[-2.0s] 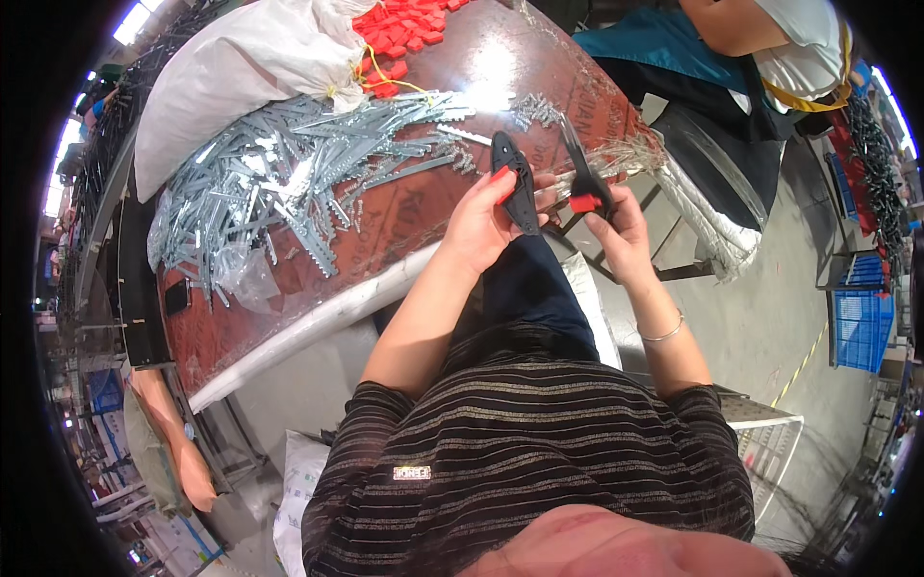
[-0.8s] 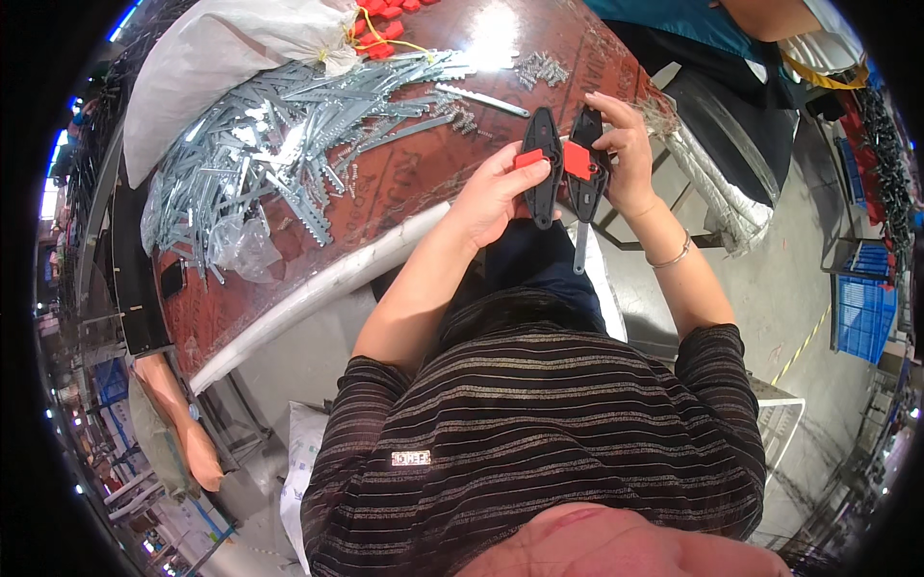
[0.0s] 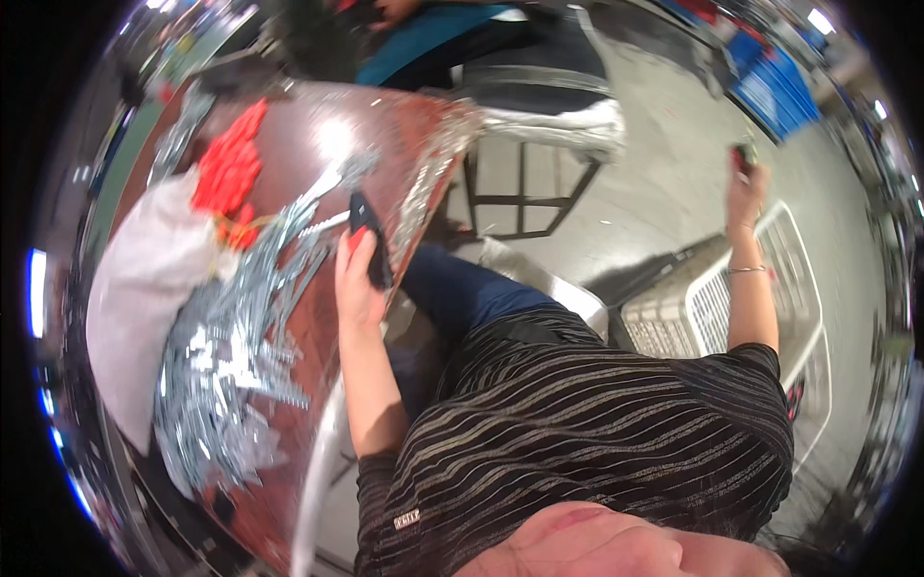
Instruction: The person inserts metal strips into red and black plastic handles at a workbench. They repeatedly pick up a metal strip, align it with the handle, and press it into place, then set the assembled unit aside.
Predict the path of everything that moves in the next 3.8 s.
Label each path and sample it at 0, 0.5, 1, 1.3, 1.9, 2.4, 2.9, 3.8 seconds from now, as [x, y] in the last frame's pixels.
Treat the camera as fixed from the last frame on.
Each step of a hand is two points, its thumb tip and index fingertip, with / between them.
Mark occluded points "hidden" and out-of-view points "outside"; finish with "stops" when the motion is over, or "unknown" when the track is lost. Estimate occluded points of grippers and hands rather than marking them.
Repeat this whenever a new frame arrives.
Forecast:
black and red plastic handle: [368, 239] [415, 247] [433, 314] [304, 353] [319, 335] [313, 304] [318, 293] [320, 313]
notched metal strip: [329, 222] [329, 222] [329, 222] [329, 222] [342, 218] [348, 238] [397, 283] [404, 301]
left hand: [373, 233]/[370, 220] [416, 245]/[408, 230] [433, 326]/[418, 303] [308, 371]/[291, 340] [312, 332]/[313, 313] [294, 317]/[297, 283] [292, 309]/[305, 270] [297, 331]/[308, 283]
right hand: [737, 163]/[741, 167] [790, 420]/[795, 422] [497, 273]/[470, 246] [328, 333]/[324, 330] [375, 212]/[380, 200] [389, 241]/[387, 254] [442, 279]/[444, 294] [451, 296]/[451, 306]

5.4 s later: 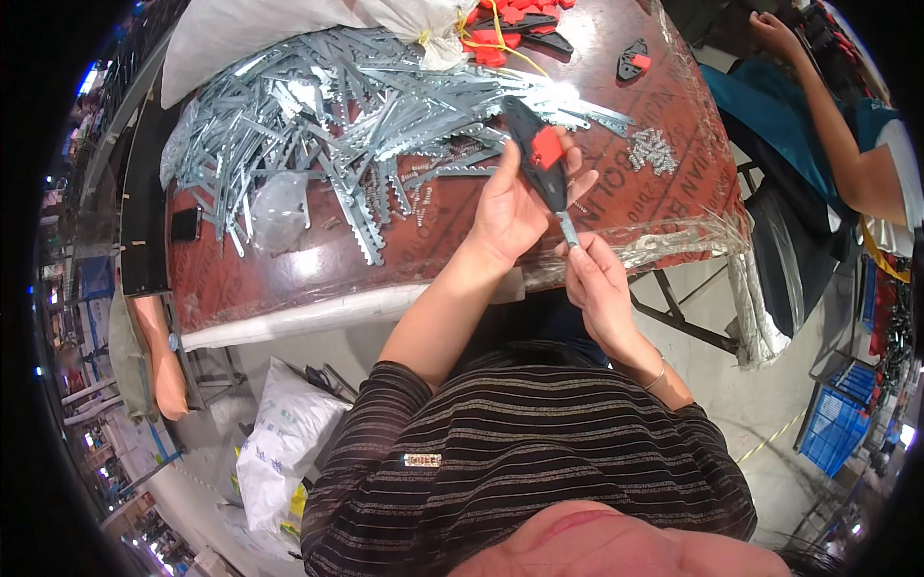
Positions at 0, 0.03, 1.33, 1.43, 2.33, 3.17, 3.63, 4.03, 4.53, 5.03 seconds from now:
black and red plastic handle: [537, 153] [531, 152] [518, 150] [523, 150] [516, 165] [587, 109] [615, 117] [593, 144] stops
notched metal strip: [567, 228] [563, 228] [547, 210] [546, 213] [548, 222] [596, 175] [627, 174] [615, 205] stops
left hand: [502, 137]/[554, 130] [497, 137]/[551, 129] [487, 130]/[540, 123] [488, 132]/[541, 126] [483, 139]/[527, 133] [514, 137]/[565, 131] [532, 155]/[557, 141] [574, 197]/[570, 171] [571, 190]/[570, 168] [515, 168]/[515, 154]
right hand: [577, 248]/[561, 252] [575, 248]/[558, 252] [553, 219]/[531, 218] [552, 220]/[530, 221] [561, 233]/[539, 246] [602, 196]/[580, 211] [633, 190]/[614, 204] [645, 171]/[673, 139] [628, 137]/[640, 128] [635, 139]/[645, 132]

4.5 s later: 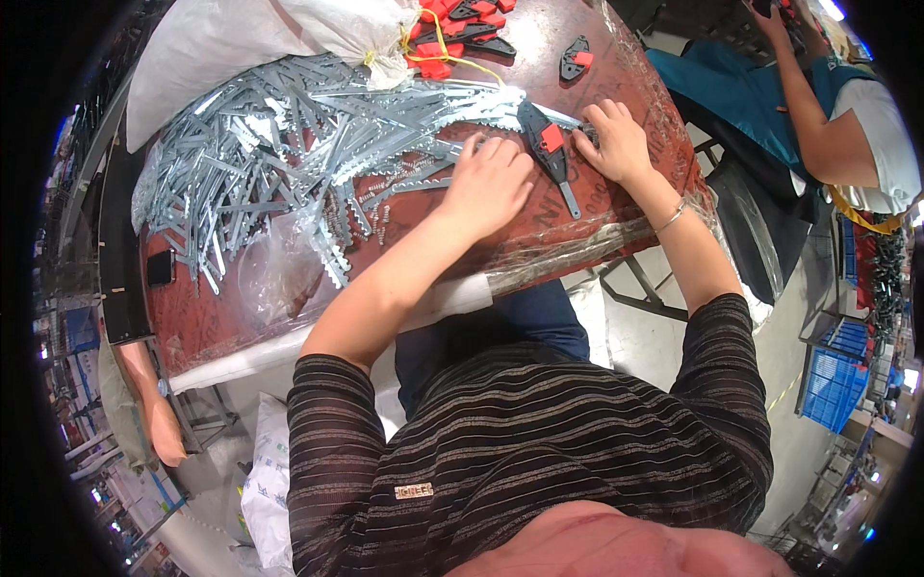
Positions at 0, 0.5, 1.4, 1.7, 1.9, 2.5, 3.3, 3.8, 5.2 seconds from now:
black and red plastic handle: [575, 59] [575, 59] [575, 59] [575, 59] [575, 61] [496, 94] [409, 181] [416, 200] [469, 182]
notched metal strip: hidden [564, 115] [549, 108] [547, 119] [545, 128] [573, 178] [504, 232] [488, 246] [528, 221]
left hand: [528, 190]/[524, 170] [470, 176]/[469, 163] [369, 167]/[363, 156] [521, 88]/[515, 74] [577, 67]/[553, 52] [494, 83]/[506, 89] [357, 167]/[418, 141] [356, 176]/[418, 180] [271, 277]/[237, 262]
right hand: [580, 131]/[592, 121] [588, 132]/[597, 124] [551, 99]/[560, 93] [568, 132]/[575, 127] [577, 137]/[577, 129] [601, 204]/[586, 197] [548, 258]/[531, 254] [511, 263]/[501, 267] [502, 109]/[504, 99]

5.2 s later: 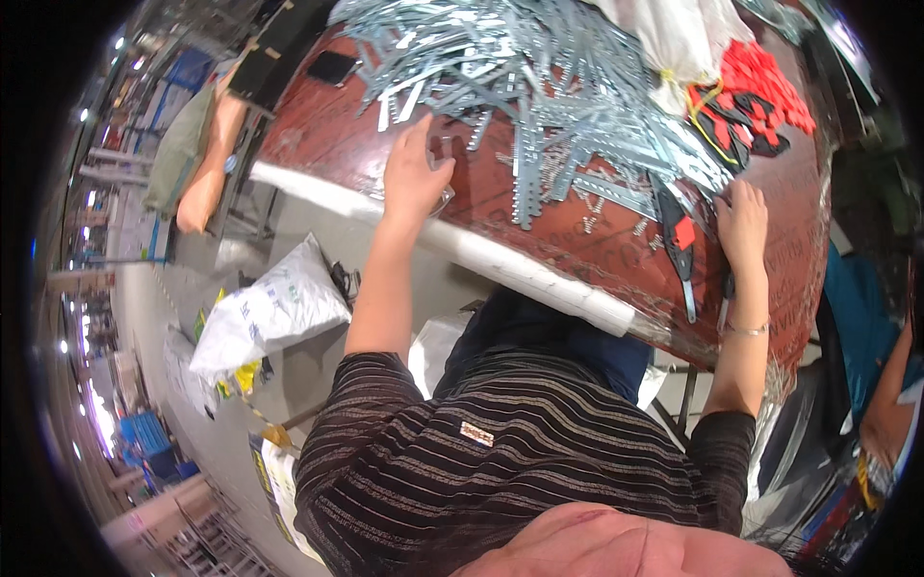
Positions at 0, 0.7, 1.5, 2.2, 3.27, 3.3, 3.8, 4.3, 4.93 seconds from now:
black and red plastic handle: hidden [726, 138] [699, 215] [631, 202] [639, 211] [640, 212] [672, 209] [707, 221] [707, 221]
notched metal strip: hidden [728, 238] [739, 240] [671, 242] [653, 281] [656, 281] [678, 275] [695, 281] [713, 288]
notched metal strip: hidden hidden hidden hidden hidden hidden hidden [524, 143] [592, 132]
left hand: [449, 158]/[430, 120] [459, 164]/[465, 141] [685, 204]/[696, 188] [622, 211]/[641, 169] [624, 208]/[660, 190] [624, 208]/[660, 189] [612, 188]/[621, 164] [535, 171]/[510, 149] [554, 119]/[548, 118]
right hand: [723, 199]/[729, 194] [726, 272]/[721, 269] [727, 267]/[724, 263] [678, 269]/[659, 276] [663, 282]/[653, 297] [663, 282]/[652, 297] [685, 286]/[672, 272] [696, 266]/[713, 256] [659, 257]/[681, 232]

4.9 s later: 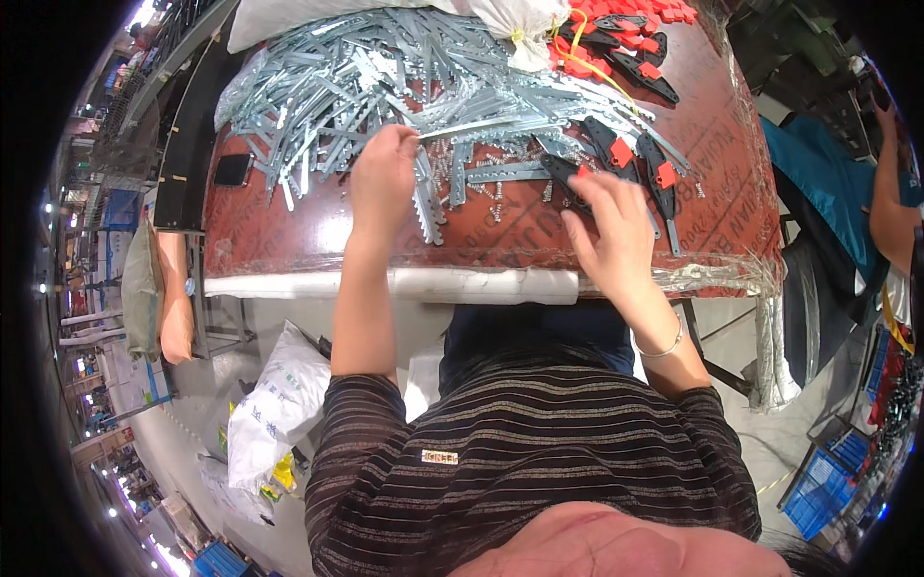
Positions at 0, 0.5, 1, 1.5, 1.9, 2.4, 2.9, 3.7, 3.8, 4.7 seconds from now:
black and red plastic handle: [644, 76] [644, 76] [635, 96] [567, 201] [527, 218] [492, 191] [475, 191] [477, 203] [477, 198] [528, 197]
notched metal strip: [459, 128] [634, 171] [685, 177] [610, 167] [522, 200] [572, 244] [562, 270] [552, 275] [559, 268] [583, 175]
left hand: [417, 135]/[415, 137] [590, 71]/[592, 60] [612, 112]/[625, 75] [547, 220]/[550, 156] [496, 193]/[516, 180] [440, 166]/[506, 144] [422, 172]/[483, 158] [435, 168]/[477, 168] [433, 168]/[491, 171] [488, 179]/[530, 156]
right hand: [573, 214]/[580, 180] [648, 208]/[629, 202] [695, 224]/[676, 211] [626, 216]/[607, 209] [562, 256]/[563, 233] [606, 287]/[585, 289] [602, 306]/[584, 312] [593, 310]/[575, 316] [603, 303]/[585, 310] [580, 223]/[570, 227]

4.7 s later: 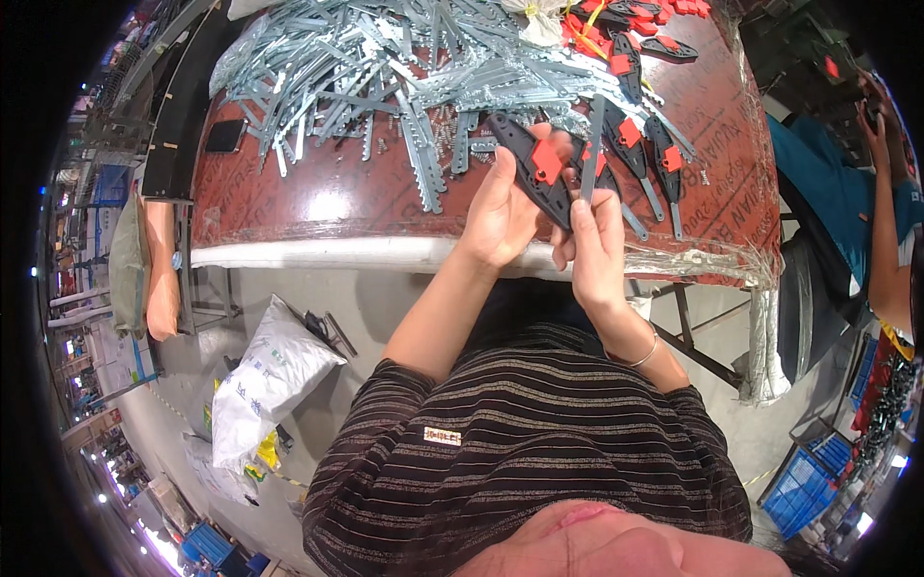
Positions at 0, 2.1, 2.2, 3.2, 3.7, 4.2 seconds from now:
black and red plastic handle: [534, 169] [528, 165] [535, 162] [584, 159] stops
notched metal strip: [592, 150] [557, 223] [570, 215] hidden hidden hidden
black and red plastic handle: [625, 68] [625, 68] [625, 68] [625, 68] [594, 71] [540, 85]
notched metal strip: hidden hidden hidden [450, 123] [634, 174] [609, 161]
left hand: [495, 147]/[538, 128] [489, 125]/[509, 117] [489, 125]/[499, 112] [396, 143]/[407, 130] [602, 91]/[573, 63] [535, 75]/[543, 76]
right hand: [586, 199]/[575, 203] [568, 221]/[556, 230] [573, 218]/[559, 226] [593, 189]/[612, 142] [640, 213]/[622, 210] [624, 206]/[603, 201]

